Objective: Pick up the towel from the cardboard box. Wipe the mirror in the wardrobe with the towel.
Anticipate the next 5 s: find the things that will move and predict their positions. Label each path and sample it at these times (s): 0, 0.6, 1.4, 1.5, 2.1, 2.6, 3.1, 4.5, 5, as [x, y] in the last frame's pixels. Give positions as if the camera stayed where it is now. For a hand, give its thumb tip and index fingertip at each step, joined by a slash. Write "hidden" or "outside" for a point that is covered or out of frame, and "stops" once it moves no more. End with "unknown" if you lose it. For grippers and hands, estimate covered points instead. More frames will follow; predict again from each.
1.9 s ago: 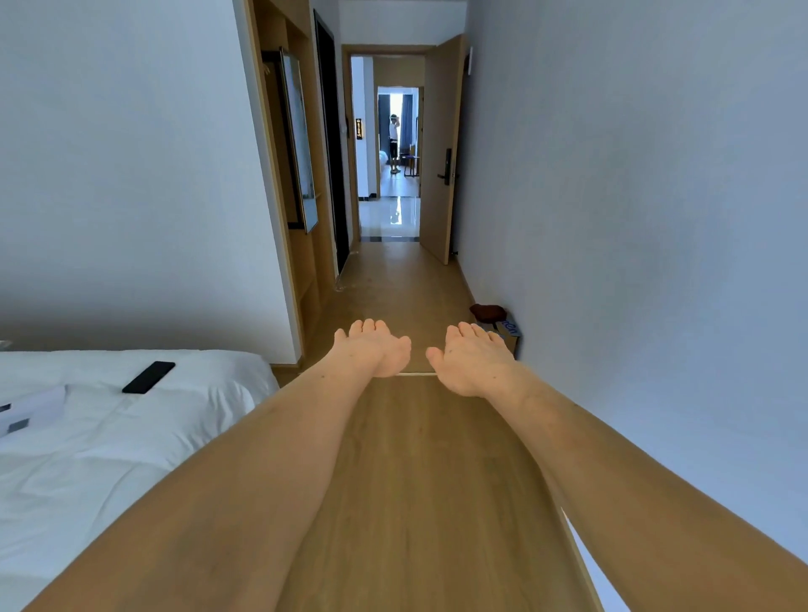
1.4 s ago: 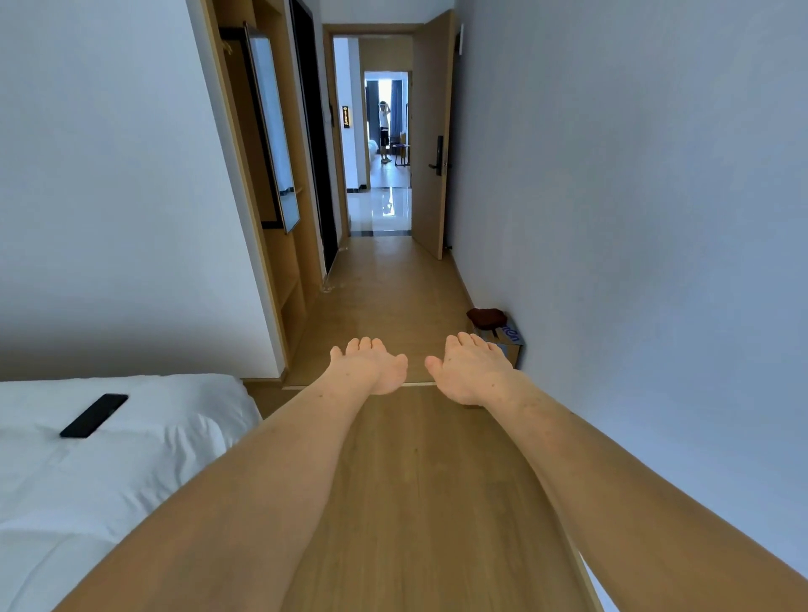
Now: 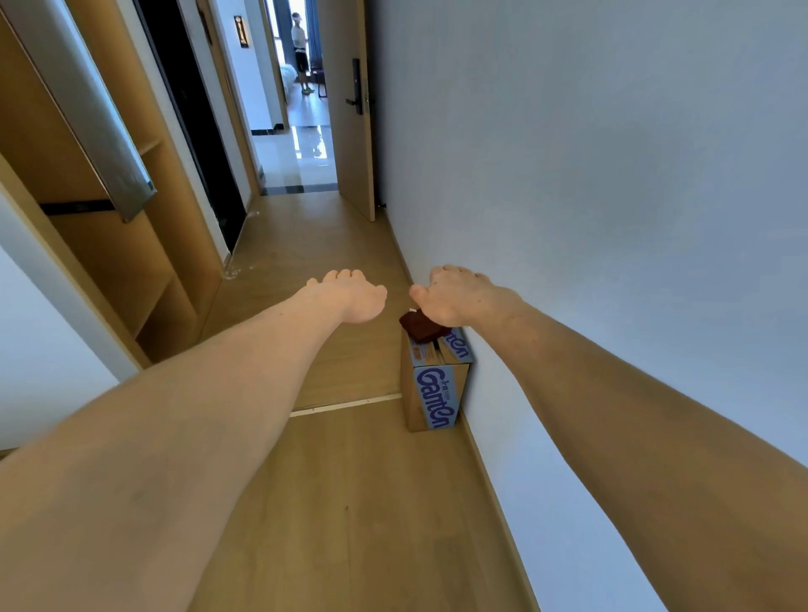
dark brown towel: [423, 327] [423, 327] [423, 327] [423, 327] [423, 327] [423, 327] [425, 324] [418, 280] [388, 196]
left hand: [377, 286]/[351, 271] [399, 243]/[382, 232] [396, 232]/[385, 229] [399, 232]/[388, 230] [410, 259]/[401, 261] [414, 297]/[407, 298] [415, 315]/[412, 313] [406, 261]/[408, 265] [375, 176]/[375, 179]
right hand: [415, 283]/[435, 277] [422, 241]/[438, 241] [414, 234]/[424, 240] [418, 238]/[425, 243] [425, 264]/[431, 270] [421, 300]/[425, 297] [415, 325]/[422, 312] [417, 262]/[414, 262] [388, 182]/[382, 178]

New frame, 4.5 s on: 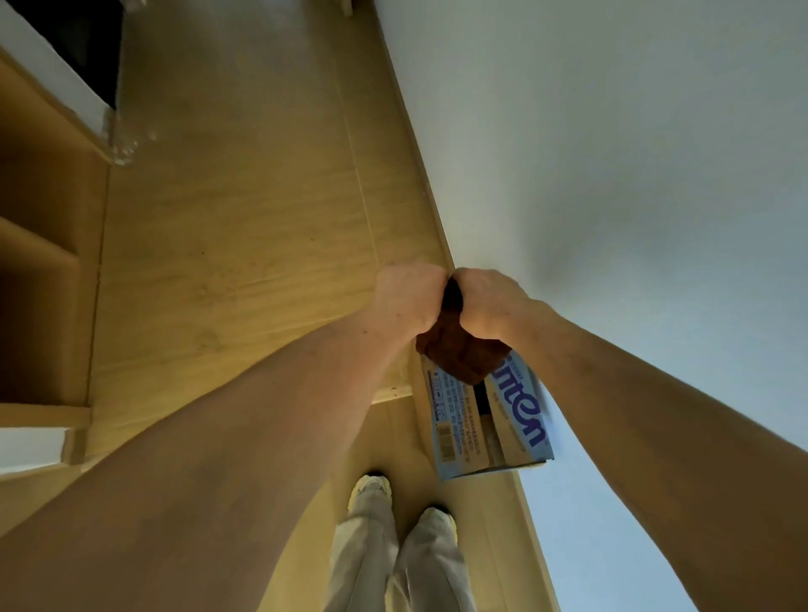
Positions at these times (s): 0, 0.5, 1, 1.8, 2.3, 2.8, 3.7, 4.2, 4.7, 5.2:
dark brown towel: [460, 341] [356, 170] hidden hidden hidden hidden hidden hidden hidden hidden
left hand: [429, 287]/[432, 296] [267, 36]/[268, 67] unknown
right hand: [458, 302]/[448, 290] [345, 81]/[312, 43] unknown

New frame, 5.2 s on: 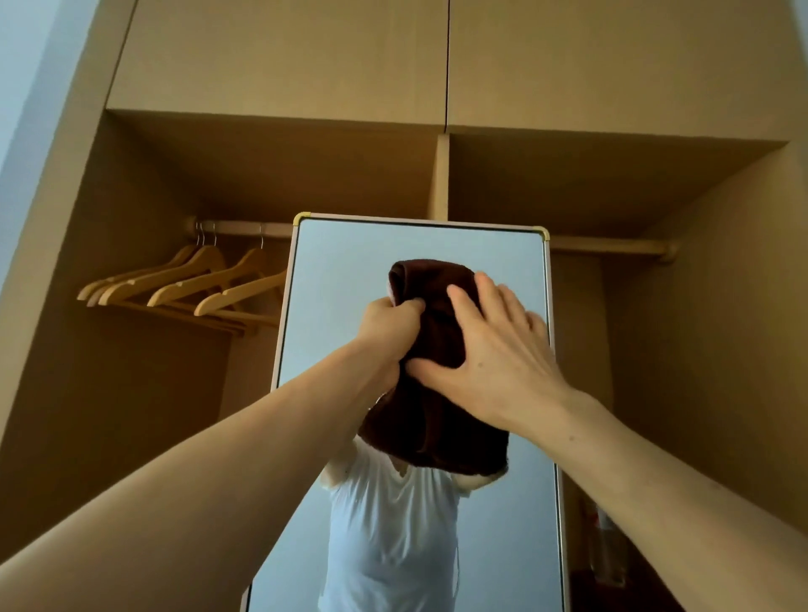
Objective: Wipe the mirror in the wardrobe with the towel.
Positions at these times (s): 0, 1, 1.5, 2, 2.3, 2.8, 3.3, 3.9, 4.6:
dark brown towel: [439, 366] [451, 311] [462, 321] [466, 286] [469, 350] [503, 293] [519, 338] [507, 369] [494, 378]
left hand: [420, 304]/[427, 308] [448, 292]/[451, 240] [457, 308]/[452, 259] [456, 267]/[456, 217] [461, 343]/[462, 293] [499, 268]/[502, 222] [512, 311]/[523, 262] [501, 350]/[513, 299] [483, 370]/[492, 317]
right hand: [407, 354]/[443, 281] [444, 309]/[446, 251] [452, 321]/[455, 259] [462, 283]/[455, 221] [464, 371]/[468, 306] [498, 290]/[503, 228] [518, 330]/[522, 275] [502, 369]/[513, 310] [490, 388]/[502, 340]

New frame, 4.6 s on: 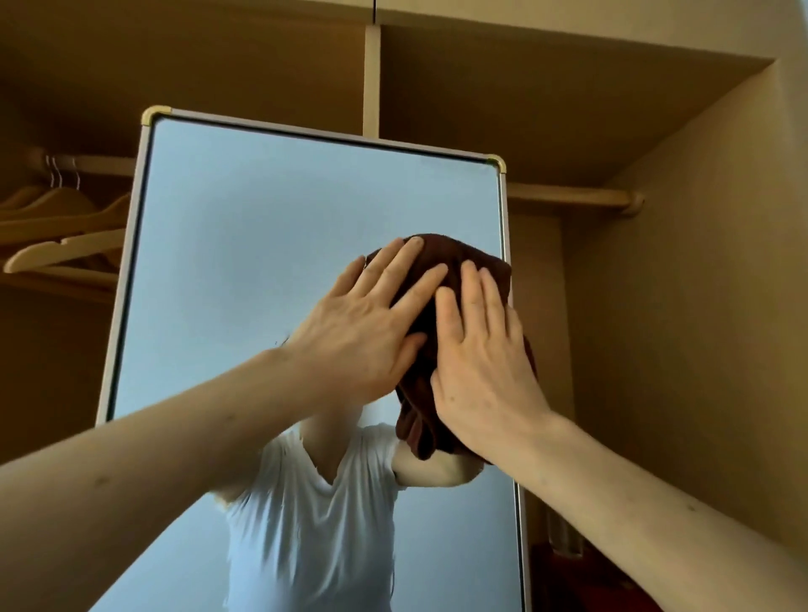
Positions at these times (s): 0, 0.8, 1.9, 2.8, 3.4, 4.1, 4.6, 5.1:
dark brown towel: [439, 343] [389, 308] [312, 224] [343, 244] [389, 225] [464, 244] [438, 355] [364, 291]
left hand: [424, 332]/[437, 263] [367, 296]/[369, 228] [268, 205]/[250, 141] [314, 243]/[293, 181] [354, 203]/[359, 136] [440, 208]/[469, 140] [411, 328]/[441, 268] [319, 273]/[332, 192]
right hand: [435, 356]/[450, 294] [393, 323]/[387, 251] [285, 225]/[265, 169] [319, 255]/[304, 202] [359, 220]/[359, 138] [434, 235]/[461, 153] [394, 362]/[440, 281] [324, 291]/[334, 211]

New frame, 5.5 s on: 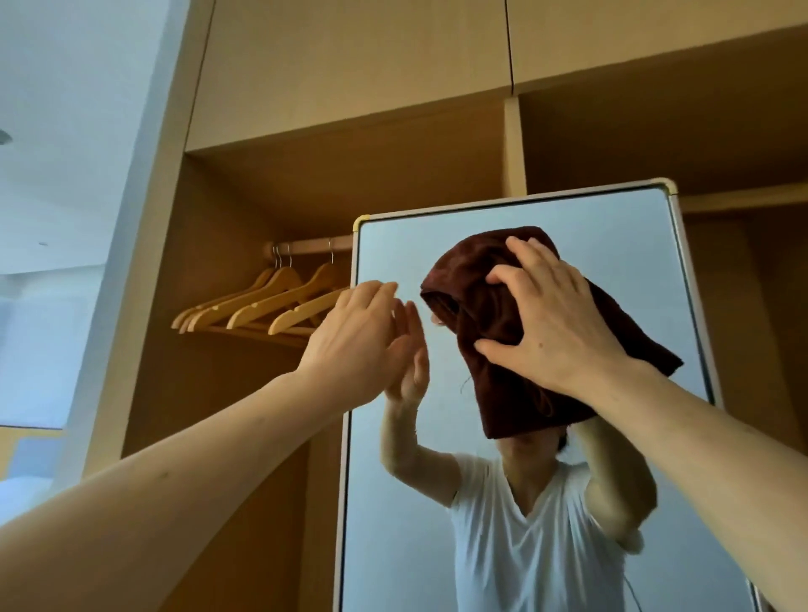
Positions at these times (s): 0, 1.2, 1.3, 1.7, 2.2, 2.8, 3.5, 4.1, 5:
dark brown towel: [524, 331] [413, 348] [409, 324] [411, 298] [423, 282] [412, 386] [417, 444] [427, 395] [466, 481]
right hand: [471, 342]/[484, 273] [359, 339]/[370, 271] [369, 321]/[362, 263] [363, 302]/[339, 259] [380, 272]/[353, 230] [369, 371]/[386, 304] [354, 466]/[354, 396] [370, 409]/[359, 355] [417, 527]/[388, 469]

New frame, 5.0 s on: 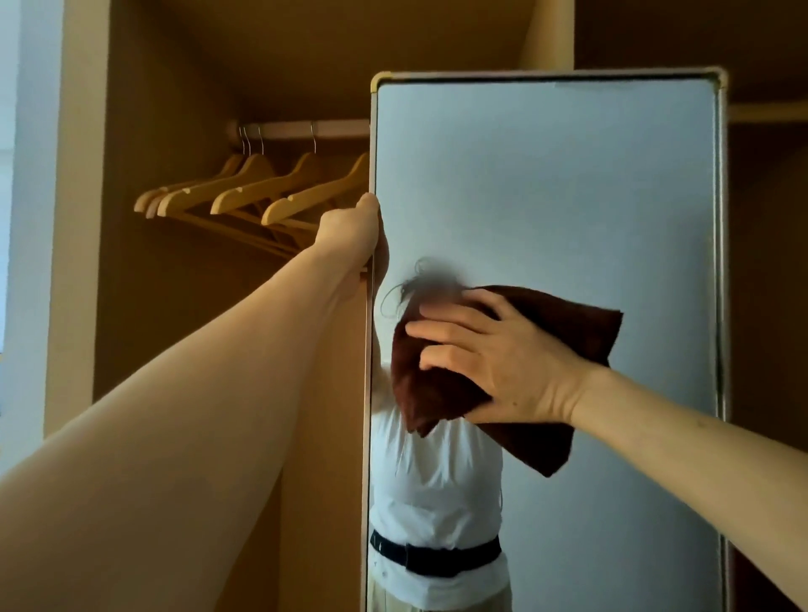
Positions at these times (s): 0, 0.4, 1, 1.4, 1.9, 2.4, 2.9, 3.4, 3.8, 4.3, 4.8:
dark brown towel: [499, 368] [536, 216] [557, 181] [533, 308] [568, 343] [619, 260] [657, 204] [666, 308] [670, 328] [671, 247] [663, 187]
left hand: [371, 196]/[382, 225] [367, 195]/[377, 229] [367, 194]/[382, 229] [368, 193]/[374, 223] [368, 193]/[381, 223] [368, 188]/[367, 213] [365, 189]/[360, 215] [363, 187]/[355, 214] [363, 186]/[350, 212] [364, 174]/[356, 203] [372, 185]/[377, 222]
right hand: [448, 411]/[420, 360] [478, 208]/[478, 142] [493, 161]/[500, 93] [490, 337]/[454, 278] [515, 372]/[492, 310] [561, 252]/[577, 187] [604, 178]/[625, 116] [606, 309]/[605, 246] [612, 311]/[629, 252] [628, 206]/[670, 140] [640, 135]/[677, 75]

